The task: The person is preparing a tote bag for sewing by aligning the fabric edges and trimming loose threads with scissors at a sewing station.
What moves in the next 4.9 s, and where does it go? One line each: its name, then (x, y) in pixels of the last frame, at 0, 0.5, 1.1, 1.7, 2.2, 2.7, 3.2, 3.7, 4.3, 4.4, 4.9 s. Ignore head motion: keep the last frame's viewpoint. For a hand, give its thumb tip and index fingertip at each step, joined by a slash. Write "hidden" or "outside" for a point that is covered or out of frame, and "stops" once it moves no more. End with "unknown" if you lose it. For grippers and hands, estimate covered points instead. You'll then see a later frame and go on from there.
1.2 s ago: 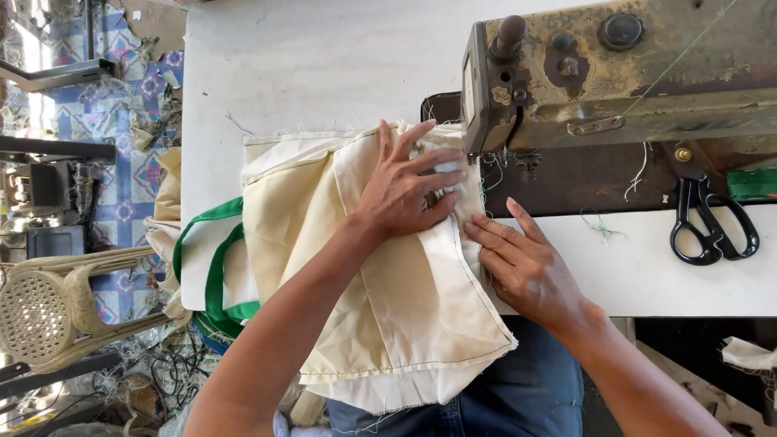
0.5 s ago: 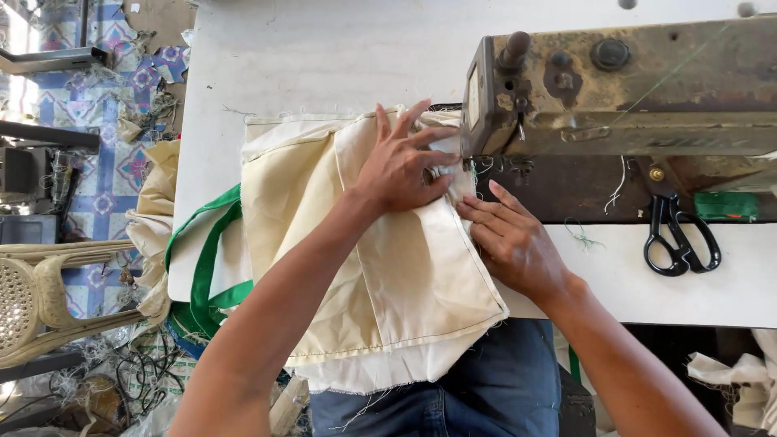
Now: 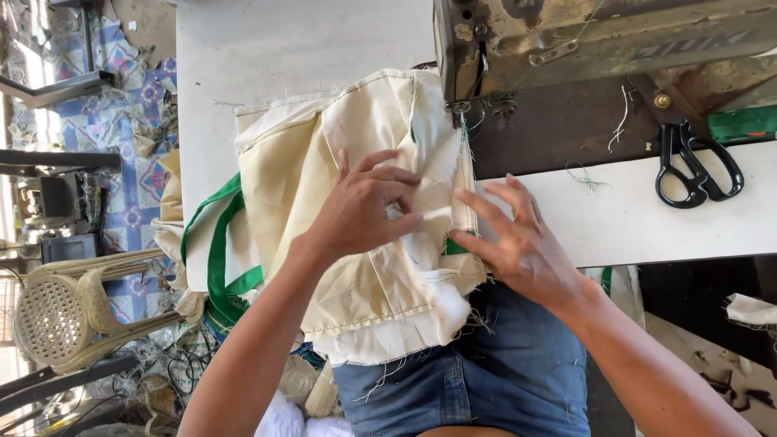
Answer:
cream tote bag with green handles: (350, 218) (350, 215) (357, 215) (352, 221) (359, 222) (364, 219) (367, 223) (367, 217) (361, 227) (361, 229) (349, 240)
left hand: (427, 217)/(412, 215) (467, 307)/(408, 283) (421, 281)/(400, 279) (436, 285)/(423, 305) (421, 331)/(434, 310) (444, 318)/(444, 325) (453, 317)/(457, 318) (462, 325)/(468, 326) (462, 327)/(463, 326) (461, 325)/(463, 325) (460, 330)/(457, 325)
right hand: (469, 242)/(452, 236) (479, 262)/(467, 263) (522, 199)/(530, 202) (481, 275)/(497, 268) (450, 319)/(434, 299) (471, 296)/(490, 282) (469, 310)/(480, 290) (473, 317)/(467, 295) (473, 320)/(464, 305) (473, 321)/(464, 307) (474, 321)/(463, 313)

